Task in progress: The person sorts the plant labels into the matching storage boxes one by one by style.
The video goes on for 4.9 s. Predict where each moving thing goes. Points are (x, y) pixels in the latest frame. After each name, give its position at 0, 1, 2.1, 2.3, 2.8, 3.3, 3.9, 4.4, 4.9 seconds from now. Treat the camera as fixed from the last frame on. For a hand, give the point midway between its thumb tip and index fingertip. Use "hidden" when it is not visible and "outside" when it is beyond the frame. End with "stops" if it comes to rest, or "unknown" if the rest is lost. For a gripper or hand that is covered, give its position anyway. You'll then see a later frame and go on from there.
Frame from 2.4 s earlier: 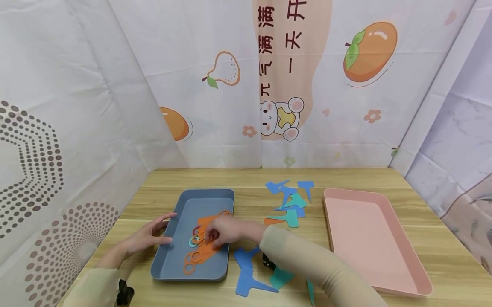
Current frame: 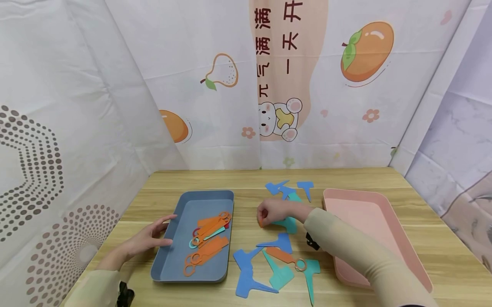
orange ring-top plant label: (263, 223) (247, 216) (197, 243) (200, 249) (203, 251) (209, 245) stops
blue T-shaped plant label: (244, 258) (244, 258) (244, 258) (244, 258) (244, 258) (244, 258) (244, 258) (244, 258) (247, 248)
right hand: (260, 227) (240, 220) (189, 246) (192, 252) (196, 254) (207, 239) (243, 229) (242, 252) (242, 247)

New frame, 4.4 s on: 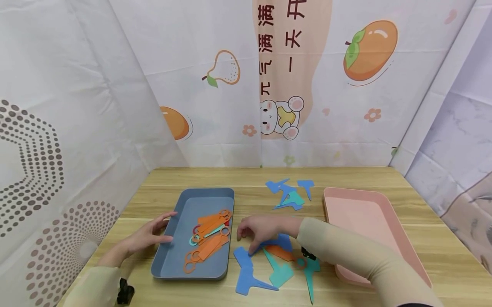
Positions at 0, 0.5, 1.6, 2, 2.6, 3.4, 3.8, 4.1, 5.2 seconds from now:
blue T-shaped plant label: (244, 256) (247, 246) (250, 237) (247, 227) (252, 214) (280, 201) (302, 200) (318, 197) (354, 210)
right hand: (242, 250) (243, 245) (246, 240) (242, 227) (246, 212) (275, 199) (298, 196) (315, 195) (351, 207)

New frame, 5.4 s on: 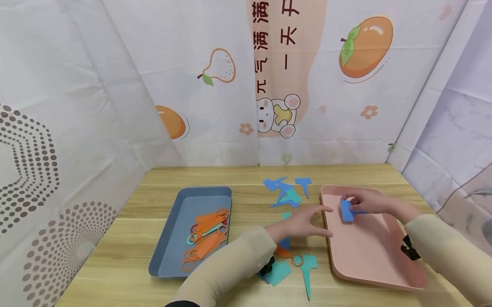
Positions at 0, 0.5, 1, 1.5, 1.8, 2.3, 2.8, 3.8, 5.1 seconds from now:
blue T-shaped plant label: (348, 211) (346, 214) (343, 218) (338, 214) stops
left hand: (334, 224) (334, 230) (333, 231) (331, 231) (330, 232) (330, 232) (330, 232) (294, 185) (273, 191)
right hand: (346, 209) (343, 212) (340, 214) (348, 203) (371, 203) (388, 220) (388, 224) stops

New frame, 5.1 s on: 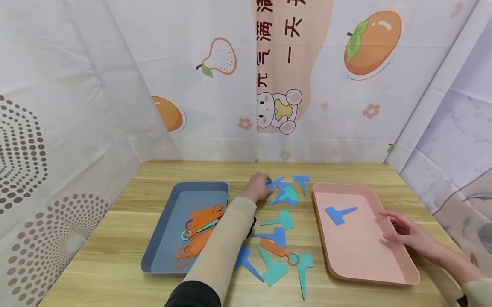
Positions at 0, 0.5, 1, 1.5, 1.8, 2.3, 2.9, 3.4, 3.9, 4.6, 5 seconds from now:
blue T-shaped plant label: (271, 183) (271, 184) (272, 183) (272, 180) (281, 173) (310, 184) (337, 221) (336, 229) (335, 231) stops
left hand: (271, 188) (271, 186) (272, 187) (270, 180) (281, 173) (310, 183) (339, 218) (339, 225) (338, 226) (308, 196) (289, 193)

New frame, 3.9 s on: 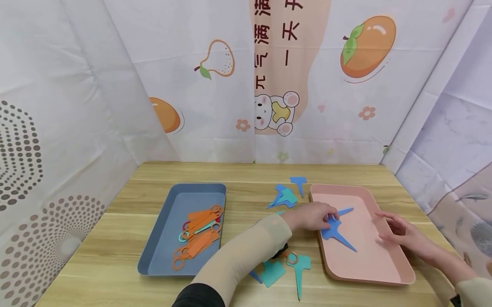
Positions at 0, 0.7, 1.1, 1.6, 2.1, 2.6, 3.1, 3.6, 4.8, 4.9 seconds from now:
teal T-shaped plant label: (288, 196) (288, 196) (288, 196) (289, 197) (288, 197) (287, 186) (310, 191) (343, 219) (340, 239) (340, 239)
left hand: (335, 227) (306, 197) (287, 194) (291, 198) (289, 199) (289, 184) (311, 189) (343, 217) (338, 219) (333, 213)

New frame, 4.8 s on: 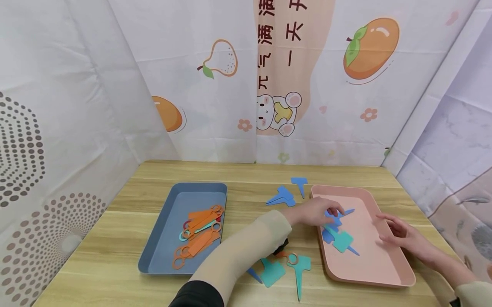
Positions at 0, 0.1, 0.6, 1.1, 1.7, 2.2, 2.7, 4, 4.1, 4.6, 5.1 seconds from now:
blue T-shaped plant label: (288, 199) (288, 199) (288, 199) (288, 199) (288, 198) (287, 198) (288, 197) (346, 226) (349, 232) (345, 246) (344, 247)
left hand: (339, 220) (334, 214) (295, 186) (287, 190) (291, 198) (289, 199) (289, 197) (350, 224) (352, 230) (350, 239) (324, 207)

